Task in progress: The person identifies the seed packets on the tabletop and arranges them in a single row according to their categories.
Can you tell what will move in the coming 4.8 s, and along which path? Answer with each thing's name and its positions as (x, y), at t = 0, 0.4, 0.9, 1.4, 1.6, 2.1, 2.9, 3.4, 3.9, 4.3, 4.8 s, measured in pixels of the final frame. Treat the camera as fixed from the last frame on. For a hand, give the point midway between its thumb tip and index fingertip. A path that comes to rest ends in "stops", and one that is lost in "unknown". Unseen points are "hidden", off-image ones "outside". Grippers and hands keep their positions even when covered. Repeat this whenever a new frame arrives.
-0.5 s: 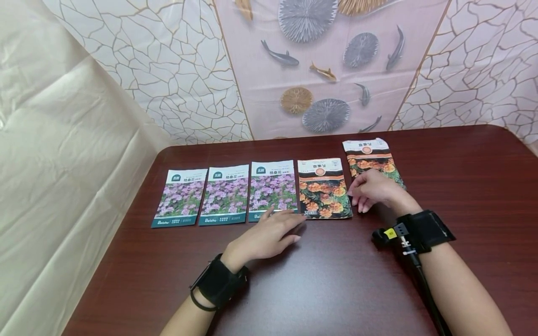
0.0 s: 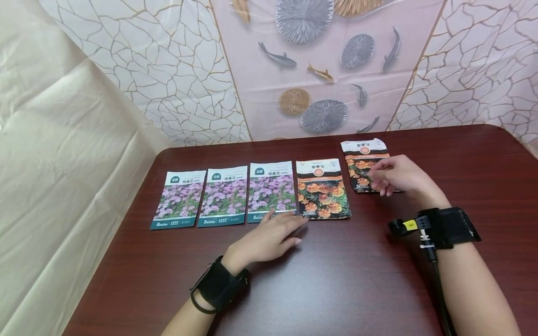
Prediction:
orange marigold seed packet: (368, 165) (368, 165) (368, 165) (369, 166) (371, 165) (370, 167) (375, 161) (358, 154) (333, 165) (335, 171) (338, 175)
right hand: (373, 174) (388, 173) (399, 186) (399, 189) (399, 189) (403, 183) (413, 174) (403, 166) (380, 180) (375, 190) (370, 181)

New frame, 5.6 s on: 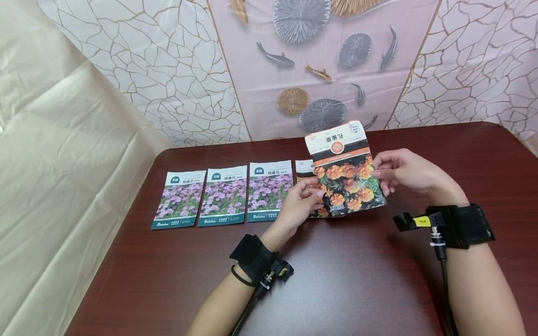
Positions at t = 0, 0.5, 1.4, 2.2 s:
orange marigold seed packet: (345, 169) (366, 165) (374, 184) (371, 186)
left hand: (326, 186) (338, 194) (362, 242) unknown
right hand: (375, 175) (394, 172) (401, 188) (397, 190)

